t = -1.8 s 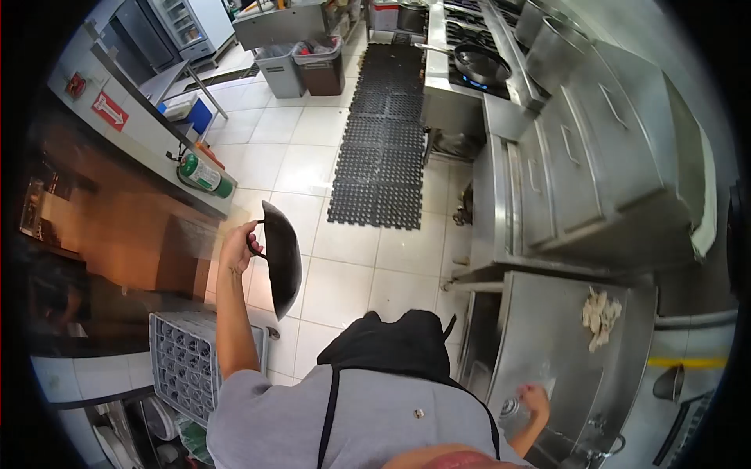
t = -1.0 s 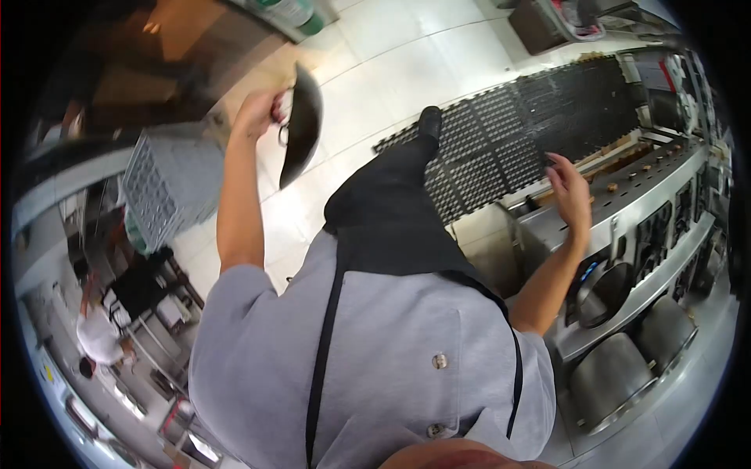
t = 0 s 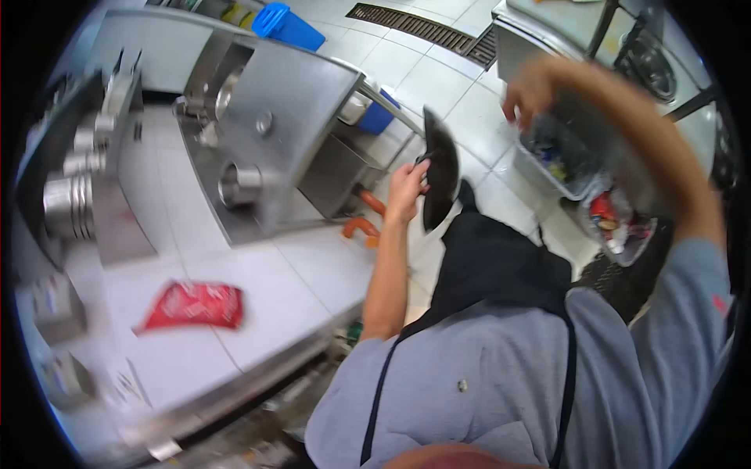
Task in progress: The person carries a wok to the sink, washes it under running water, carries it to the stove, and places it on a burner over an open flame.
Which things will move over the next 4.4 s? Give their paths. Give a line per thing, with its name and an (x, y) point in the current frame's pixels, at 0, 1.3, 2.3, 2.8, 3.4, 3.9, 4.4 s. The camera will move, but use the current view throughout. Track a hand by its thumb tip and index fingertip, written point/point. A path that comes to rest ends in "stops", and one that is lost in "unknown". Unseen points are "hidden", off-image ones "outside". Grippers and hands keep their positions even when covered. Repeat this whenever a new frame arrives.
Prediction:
black wok with loop handles: (440, 168) outside hidden hidden hidden hidden hidden
left hand: (426, 162)/(424, 172) outside unknown
right hand: (524, 132)/(519, 125) (510, 37)/(514, 42) unknown

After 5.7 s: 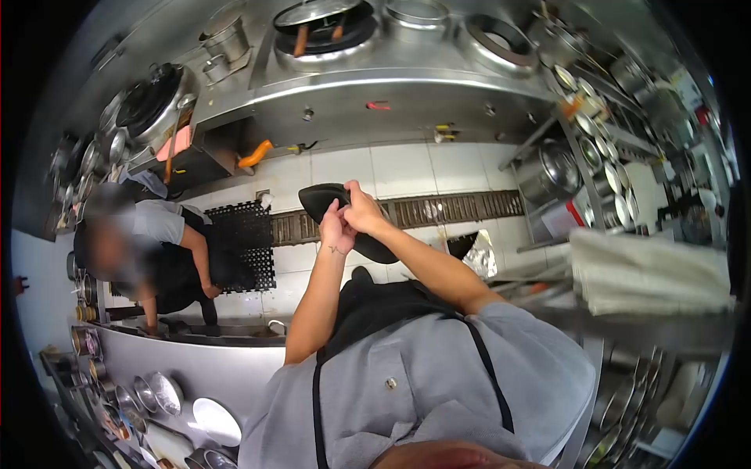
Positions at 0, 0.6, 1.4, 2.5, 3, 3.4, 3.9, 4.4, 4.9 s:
black wok with loop handles: (345, 223) (287, 164) (274, 176) (277, 151) (311, 130) (351, 100) (312, 64) (236, 36) (188, 26)
left hand: (333, 200)/(348, 202) (269, 161)/(278, 163) (241, 180)/(251, 181) (274, 145)/(278, 154) (317, 109)/(315, 121) (336, 87)/(339, 106) (277, 45)/(273, 58) (202, 45)/(193, 56) (156, 157)/(163, 154)
right hand: (343, 206)/(345, 186) (317, 29)/(317, 36) (325, 32)/(330, 31) (371, 125)/(373, 129) (421, 145)/(426, 143) (387, 89)/(384, 84) (291, 57)/(288, 60) (226, 26)/(227, 31) outside

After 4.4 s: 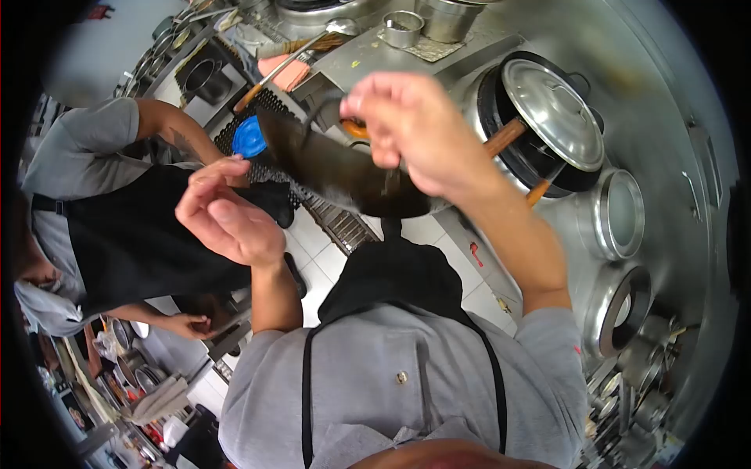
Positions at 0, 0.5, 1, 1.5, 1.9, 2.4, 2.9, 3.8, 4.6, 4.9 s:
black wok with loop handles: (340, 170) (267, 35) outside outside outside (301, 28) (215, 65) outside outside outside
left hand: (219, 201)/(215, 173) (180, 171)/(191, 169) (219, 178)/(223, 179) (132, 169)/(133, 173) (122, 140)/(123, 144) (172, 68)/(173, 71) outside/(223, 2) (186, 11)/(188, 14) outside/(199, 6) outside/(208, 2)

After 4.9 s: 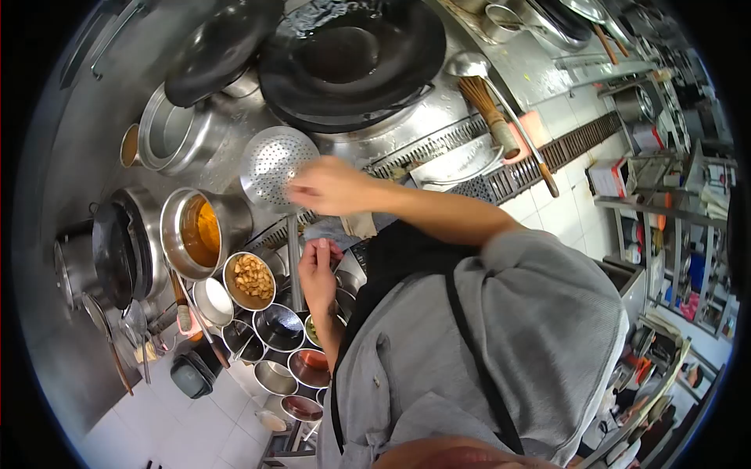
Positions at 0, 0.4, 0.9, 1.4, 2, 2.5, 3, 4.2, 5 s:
large oily black wok: (350, 56) (350, 56) (350, 56) (350, 56) (359, 50) (377, 51) (419, 59) (418, 12) (439, 39)
small beige cloth: (358, 224) (357, 218) (356, 211) (403, 176) (405, 91) (428, 120) (448, 140) (432, 42) (437, 26)
left hand: (323, 241)/(333, 247) (364, 185)/(364, 184) (365, 207)/(342, 208) (368, 169)/(390, 150) (394, 85)/(400, 80) (410, 106)/(417, 105) (433, 125)/(434, 125) (416, 17)/(410, 12) outside/(423, 12)
right hand: (300, 185)/(301, 180) (530, 150)/(530, 151) (545, 164)/(544, 159) (559, 178)/(557, 175) (549, 224)/(547, 218) (554, 237)/(551, 231) (576, 239)/(573, 233) (580, 242)/(577, 237) (584, 250)/(583, 242)

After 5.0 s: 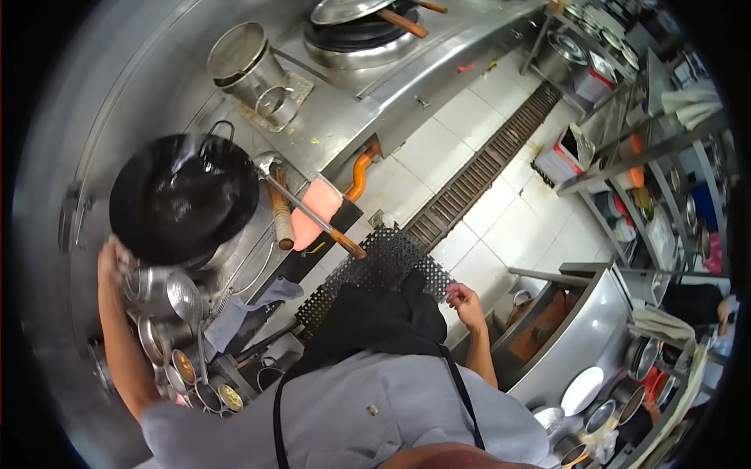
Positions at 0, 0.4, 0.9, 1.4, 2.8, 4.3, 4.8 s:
black wok with loop handles: (102, 306) (102, 306) (102, 306) (102, 306) (102, 306) (102, 306) (90, 278)
large oily black wok: (184, 199) (313, 204) (502, 99) outside outside hidden hidden
small beige cloth: (122, 253) (219, 283) (435, 116) (497, 8) (468, 203) (141, 281) (148, 262)
left hand: (115, 240)/(120, 246) (217, 273)/(217, 271) (439, 104)/(437, 102) (497, 1)/(498, 2) (469, 193)/(473, 199) (130, 286)/(139, 279) (140, 260)/(141, 261)
right hand: (452, 298)/(446, 290) (461, 304)/(457, 298) (500, 286)/(498, 281) (537, 204)/(535, 205) (521, 81)/(514, 84) (434, 238)/(436, 240) (411, 320)/(414, 315)

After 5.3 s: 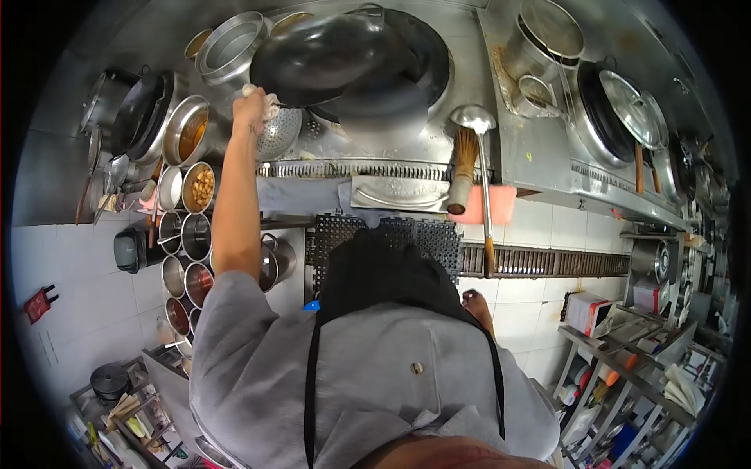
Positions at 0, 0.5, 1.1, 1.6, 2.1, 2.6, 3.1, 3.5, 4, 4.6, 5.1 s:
black wok with loop handles: (332, 59) (379, 59) (378, 53) (386, 55) (383, 62) (357, 60) stops
small beige cloth: (265, 103) (298, 89) (290, 68) (314, 88) (336, 81) (289, 83) (288, 62) (276, 72) (278, 78) (277, 71) (285, 84)
left hand: (264, 89)/(266, 91) (294, 70)/(303, 77) (296, 54)/(297, 62) (309, 76)/(317, 78) (325, 69)/(335, 69) (290, 68)/(291, 70) (282, 48)/(289, 53) (278, 53)/(281, 61) (280, 62)/(284, 70) (277, 51)/(286, 62) (283, 67)/(289, 71)
right hand: (466, 298)/(462, 294) (472, 320)/(471, 319) (459, 306)/(459, 305) (440, 302)/(444, 299) (451, 310)/(451, 307) (454, 307)/(457, 300) (454, 301)/(458, 295) (458, 286)/(458, 285) (447, 294)/(452, 289) (448, 291)/(450, 290) (443, 295)/(450, 289)

